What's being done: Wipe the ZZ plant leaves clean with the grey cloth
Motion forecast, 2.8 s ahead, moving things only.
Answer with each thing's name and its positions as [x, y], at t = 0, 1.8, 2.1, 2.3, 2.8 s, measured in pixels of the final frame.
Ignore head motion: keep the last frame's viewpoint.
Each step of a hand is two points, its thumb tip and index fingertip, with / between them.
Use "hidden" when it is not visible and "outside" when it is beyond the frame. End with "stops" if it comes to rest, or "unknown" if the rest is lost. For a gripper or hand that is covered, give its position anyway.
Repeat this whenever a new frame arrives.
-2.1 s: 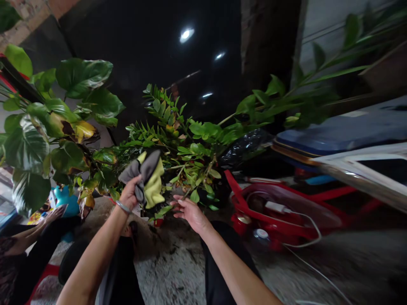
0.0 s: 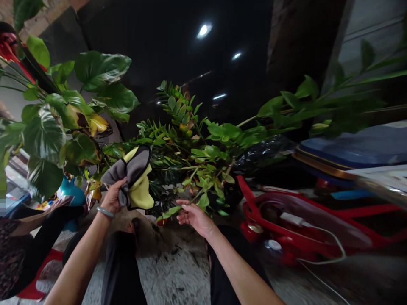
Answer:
grey and yellow cloth: [131, 177] [137, 212] [130, 181] [140, 173] [144, 163]
left hand: [131, 181]/[130, 178] [135, 206]/[138, 203] [125, 182]/[125, 180] [140, 176]/[140, 174] [147, 166]/[144, 164]

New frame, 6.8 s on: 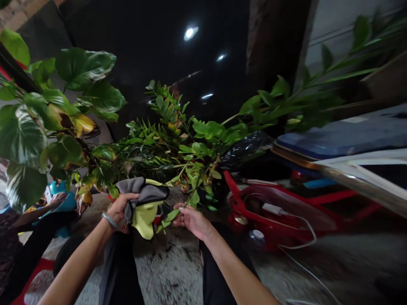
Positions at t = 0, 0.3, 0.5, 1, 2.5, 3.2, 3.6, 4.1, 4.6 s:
grey and yellow cloth: [142, 202] [142, 209] [142, 212] [138, 188] [109, 195] [126, 222] [110, 194] [122, 175] [131, 168]

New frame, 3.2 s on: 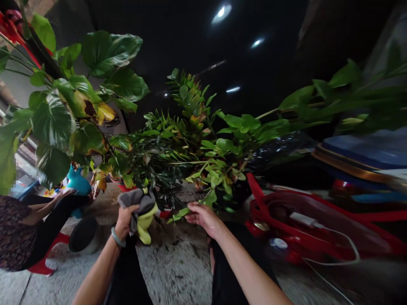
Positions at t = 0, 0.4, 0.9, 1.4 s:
grey and yellow cloth: [140, 210] [127, 182] [141, 164] [150, 158]
left hand: [140, 204]/[136, 197] [130, 183]/[124, 177] [138, 174]/[132, 168] [148, 166]/[143, 159]

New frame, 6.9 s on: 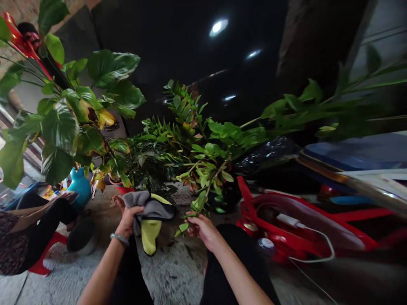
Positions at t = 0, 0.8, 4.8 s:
grey and yellow cloth: [149, 215] [137, 159] hidden
left hand: [142, 204]/[139, 195] [137, 166]/[133, 163] unknown
right hand: [187, 219]/[187, 214] [194, 215]/[192, 211] [182, 208]/[187, 214]

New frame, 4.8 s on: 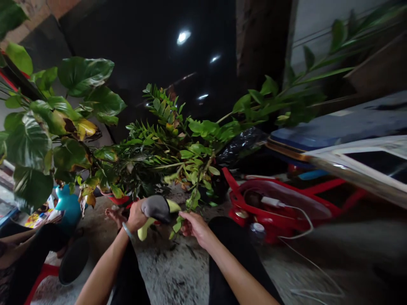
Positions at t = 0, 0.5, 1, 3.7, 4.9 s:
grey and yellow cloth: hidden [153, 206] [149, 195] [127, 164] [131, 214]

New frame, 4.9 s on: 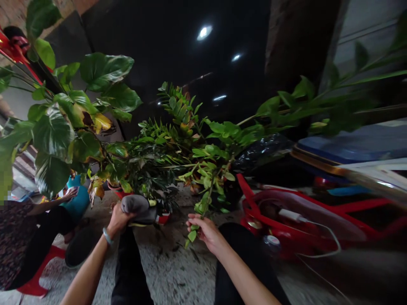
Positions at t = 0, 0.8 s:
grey and yellow cloth: [139, 208] [121, 169]
left hand: [133, 208]/[130, 205] [121, 180]/[117, 179]

